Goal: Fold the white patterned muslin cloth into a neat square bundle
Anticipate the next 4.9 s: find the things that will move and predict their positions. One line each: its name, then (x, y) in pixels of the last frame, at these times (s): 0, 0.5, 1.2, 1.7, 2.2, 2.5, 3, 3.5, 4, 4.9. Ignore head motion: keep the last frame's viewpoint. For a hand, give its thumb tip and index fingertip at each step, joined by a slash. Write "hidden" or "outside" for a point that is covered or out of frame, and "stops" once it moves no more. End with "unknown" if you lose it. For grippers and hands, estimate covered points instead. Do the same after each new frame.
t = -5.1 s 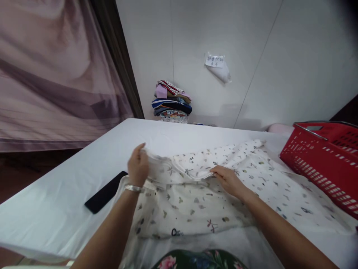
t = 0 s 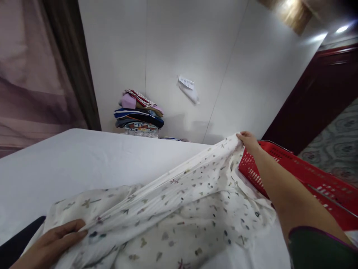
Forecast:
white patterned muslin cloth: (179, 209) (170, 233) (172, 232) (177, 230) (176, 230) (176, 236) (175, 230) (173, 230) (171, 226) (177, 226)
right hand: (234, 136)/(235, 137) (252, 178)/(250, 175) (254, 175)/(251, 169) (258, 180)/(255, 176) (265, 192)/(262, 188) (264, 196)/(260, 191) (264, 200)/(260, 196) (266, 205)/(261, 201) (265, 200)/(264, 197) (260, 168)/(258, 167)

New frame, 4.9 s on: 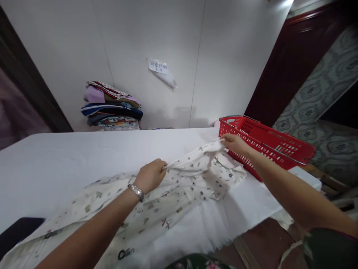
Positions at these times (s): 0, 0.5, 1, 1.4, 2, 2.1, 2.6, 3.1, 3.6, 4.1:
white patterned muslin cloth: (154, 198) (158, 197) (160, 195) (166, 196) (157, 210) (156, 212) (166, 201) (165, 203) (167, 204) (172, 202)
left hand: (164, 170)/(166, 168) (164, 166)/(165, 166) (162, 169)/(162, 170) (150, 156)/(149, 167) (122, 184)/(127, 171) (127, 194)/(132, 177) (160, 226)/(158, 206) (159, 253)/(158, 217) (137, 202)/(145, 192) (147, 197)/(150, 190)
right hand: (223, 139)/(223, 139) (224, 132)/(223, 132) (220, 144)/(221, 142) (212, 144)/(213, 143) (185, 183)/(187, 179) (178, 193)/(181, 188) (166, 215)/(168, 210) (165, 227)/(169, 210) (170, 237)/(171, 220) (173, 242)/(170, 226)

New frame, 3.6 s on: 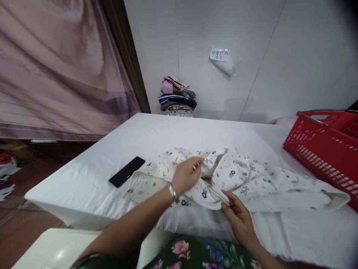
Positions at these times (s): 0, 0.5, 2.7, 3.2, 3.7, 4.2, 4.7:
white patterned muslin cloth: (221, 179) (224, 180) hidden (211, 136) (220, 85) (207, 148) (206, 155)

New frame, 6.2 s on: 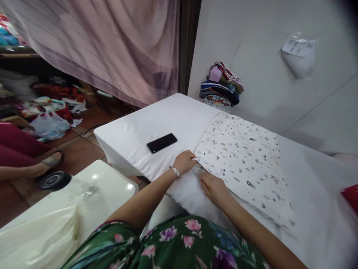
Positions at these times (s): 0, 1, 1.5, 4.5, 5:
white patterned muslin cloth: (243, 161) (244, 160) (243, 161) (234, 156) (239, 159)
left hand: (196, 160)/(196, 162) (195, 160)/(195, 164) (192, 163)/(195, 163) (204, 123)/(203, 125) (205, 135)/(203, 137)
right hand: (205, 180)/(200, 177) (202, 167)/(199, 165) (197, 171)/(195, 167) (191, 174)/(187, 170) (194, 176)/(190, 173)

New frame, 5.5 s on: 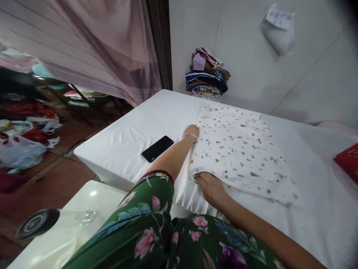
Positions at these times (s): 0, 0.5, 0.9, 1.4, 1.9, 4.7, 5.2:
white patterned muslin cloth: (238, 149) (234, 147) (236, 144) (235, 147) (234, 150) (221, 149) (221, 149)
left hand: (199, 128)/(197, 130) (209, 133)/(207, 129) (208, 178)/(212, 171) (198, 180)/(199, 174) (196, 180)/(197, 173) unknown
right hand: (202, 183)/(194, 180) (198, 181)/(193, 176) (205, 184)/(202, 180) (215, 192)/(213, 178) (250, 211)/(239, 200) (267, 138)/(266, 137) (268, 139)/(267, 139)

